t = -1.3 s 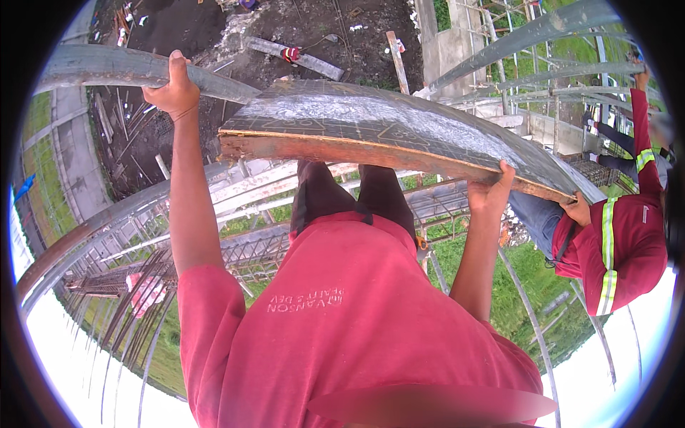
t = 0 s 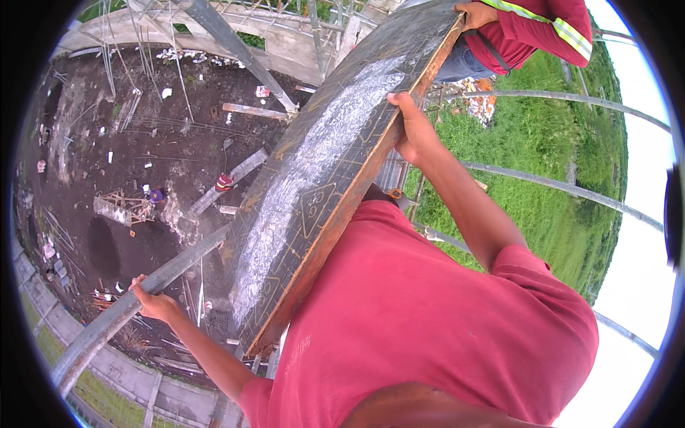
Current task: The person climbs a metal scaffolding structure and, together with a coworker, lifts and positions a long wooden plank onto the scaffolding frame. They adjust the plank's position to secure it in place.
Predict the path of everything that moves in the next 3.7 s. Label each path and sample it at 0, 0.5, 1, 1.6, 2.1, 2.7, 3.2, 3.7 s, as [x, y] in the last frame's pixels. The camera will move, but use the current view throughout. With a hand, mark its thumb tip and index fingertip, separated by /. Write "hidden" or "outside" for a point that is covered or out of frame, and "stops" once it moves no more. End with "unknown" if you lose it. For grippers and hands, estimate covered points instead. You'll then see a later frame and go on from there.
long wooden formwork plank: [342, 166] [348, 131] [338, 103] [325, 104] [321, 125] [321, 129] [324, 124] [317, 131]
left hand: [134, 283]/[136, 281] [117, 288]/[124, 285] [121, 286]/[132, 286] [125, 299]/[134, 293] [123, 288]/[127, 285] [115, 293]/[126, 288] [119, 299]/[128, 293] [117, 298]/[126, 293]
right hand: [394, 98]/[384, 101] [351, 116]/[351, 119] [308, 126]/[314, 129] [294, 129]/[303, 129] [301, 133]/[314, 132] [296, 139]/[314, 138] stops

